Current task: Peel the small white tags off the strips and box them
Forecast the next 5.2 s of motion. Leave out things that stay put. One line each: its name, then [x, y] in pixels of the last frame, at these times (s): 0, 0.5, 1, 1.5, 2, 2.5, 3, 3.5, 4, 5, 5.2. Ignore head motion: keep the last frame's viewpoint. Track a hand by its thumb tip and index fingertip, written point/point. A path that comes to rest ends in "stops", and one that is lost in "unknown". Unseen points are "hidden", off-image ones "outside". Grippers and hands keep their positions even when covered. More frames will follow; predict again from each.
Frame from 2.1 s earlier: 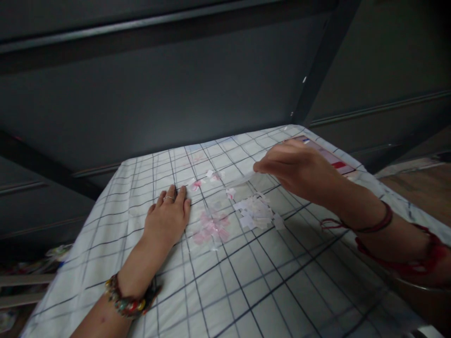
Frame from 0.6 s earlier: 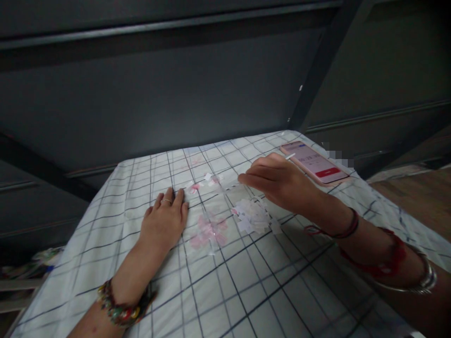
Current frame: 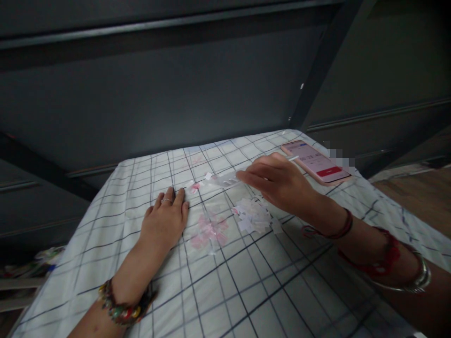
white plastic tag strip: [237, 175] [240, 181] [259, 182] [258, 171] [254, 173] [255, 177] [257, 177] [249, 179] [245, 176] [255, 178] [249, 167]
right hand: [250, 176]/[237, 180] [255, 180]/[245, 187] [271, 169]/[260, 183] [276, 162]/[261, 172] [275, 166]/[258, 174] [274, 168]/[264, 178] [274, 167]/[263, 176] [268, 169]/[254, 177] [265, 170]/[250, 178] [272, 167]/[259, 177] [272, 163]/[254, 168]

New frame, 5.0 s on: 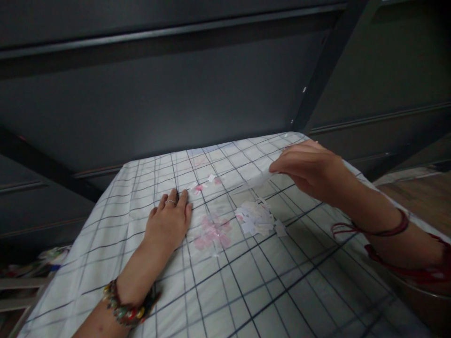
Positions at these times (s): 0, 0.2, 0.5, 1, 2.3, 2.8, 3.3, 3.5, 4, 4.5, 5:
white plastic tag strip: [265, 177] [258, 166] [255, 169] [263, 167] [234, 176] [223, 177] [222, 175] [226, 174] [229, 176] [243, 183] [259, 183]
left hand: [188, 205]/[184, 192] [188, 204]/[184, 190] [193, 201]/[191, 187] [196, 205]/[200, 190] [187, 206]/[177, 194] stops
right hand: [283, 166]/[269, 176] [281, 162]/[262, 168] [281, 164]/[263, 172] [284, 163]/[267, 171] [244, 181]/[235, 188] [232, 186]/[223, 193] [231, 183]/[222, 192] [232, 185]/[224, 194] [243, 180]/[235, 193] [269, 174]/[251, 191] [279, 170]/[265, 187]

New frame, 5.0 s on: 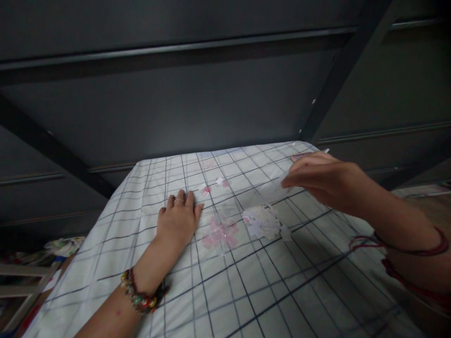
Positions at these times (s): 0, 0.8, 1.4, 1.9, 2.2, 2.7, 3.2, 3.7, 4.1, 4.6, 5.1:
white plastic tag strip: [275, 187] [239, 173] [243, 183] [245, 184] [253, 183] [256, 184] [255, 183] [256, 186] [265, 188] [265, 177] [244, 169]
right hand: [294, 176]/[280, 191] [256, 170]/[246, 176] [261, 177]/[254, 190] [270, 176]/[258, 188] [281, 174]/[263, 186] [284, 178]/[267, 187] [282, 176]/[265, 183] [284, 182]/[267, 193] [295, 182]/[273, 193] [288, 174]/[270, 179] [262, 167]/[246, 172]

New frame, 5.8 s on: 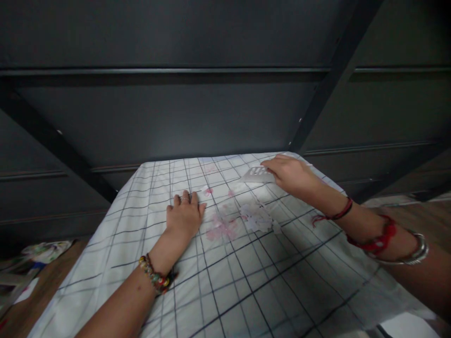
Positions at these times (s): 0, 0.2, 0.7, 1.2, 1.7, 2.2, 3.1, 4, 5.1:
white plastic tag strip: [261, 174] [252, 186] [244, 182] [257, 188] [237, 183] [234, 188] [248, 184] [233, 174] [262, 180]
left hand: [203, 203]/[194, 194] [204, 203]/[195, 195] [203, 203]/[195, 194] [203, 204]/[195, 195] [200, 203]/[195, 195] [200, 204]/[194, 194] [200, 203]/[194, 195] [200, 203]/[194, 194] [212, 202]/[210, 189]
right hand: [274, 170]/[261, 172] [270, 183]/[257, 189] [262, 180]/[250, 186] [278, 184]/[267, 193] [258, 179]/[247, 187] [249, 179]/[240, 189] [266, 177]/[255, 185] [244, 165]/[233, 171] [286, 173]/[272, 180]

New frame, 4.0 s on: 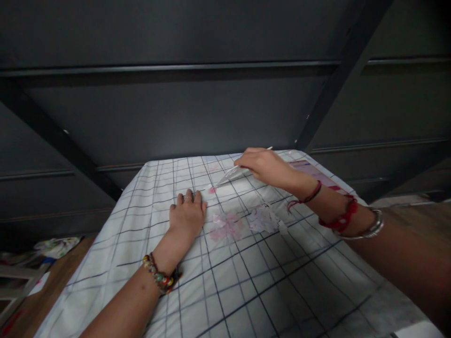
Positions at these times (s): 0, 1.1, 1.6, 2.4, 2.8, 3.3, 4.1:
white plastic tag strip: [237, 173] [267, 179] [256, 173] [231, 172] [231, 184] [232, 183] [263, 180]
left hand: [204, 203]/[198, 194] [216, 201]/[213, 188] [193, 198]/[191, 194] [187, 200]/[189, 197] [186, 201]/[187, 197] [186, 201]/[187, 197] [203, 195]/[201, 186]
right hand: [248, 164]/[237, 170] [293, 172]/[278, 179] [269, 165]/[256, 171] [246, 165]/[234, 169] [247, 175]/[237, 177] [249, 175]/[241, 182] [284, 169]/[271, 175]

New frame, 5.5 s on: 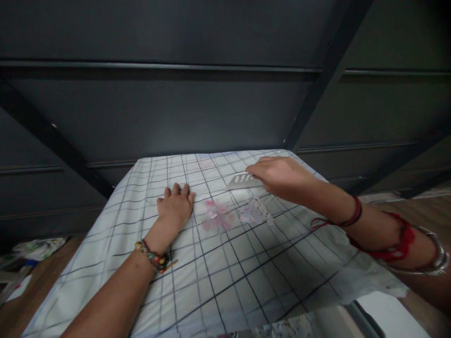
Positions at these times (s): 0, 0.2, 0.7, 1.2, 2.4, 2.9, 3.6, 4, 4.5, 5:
white plastic tag strip: [244, 179] [250, 188] [234, 178] [224, 202] [227, 196] [236, 197] [263, 174] [250, 181] [261, 189] [264, 189]
left hand: [192, 192]/[187, 186] [192, 193]/[187, 186] [190, 192]/[185, 187] [182, 191]/[177, 190] [182, 192]/[177, 189] [182, 191]/[178, 190] [211, 195]/[213, 185] [212, 197]/[214, 191] [212, 197]/[213, 193] [217, 200]/[220, 193]
right hand: [263, 174]/[251, 180] [270, 181]/[262, 190] [251, 172]/[241, 179] [234, 189]/[227, 198] [238, 179]/[232, 198] [243, 176]/[236, 192] [281, 160]/[263, 167] [264, 177]/[254, 177] [273, 181]/[269, 188] [284, 182]/[274, 188]

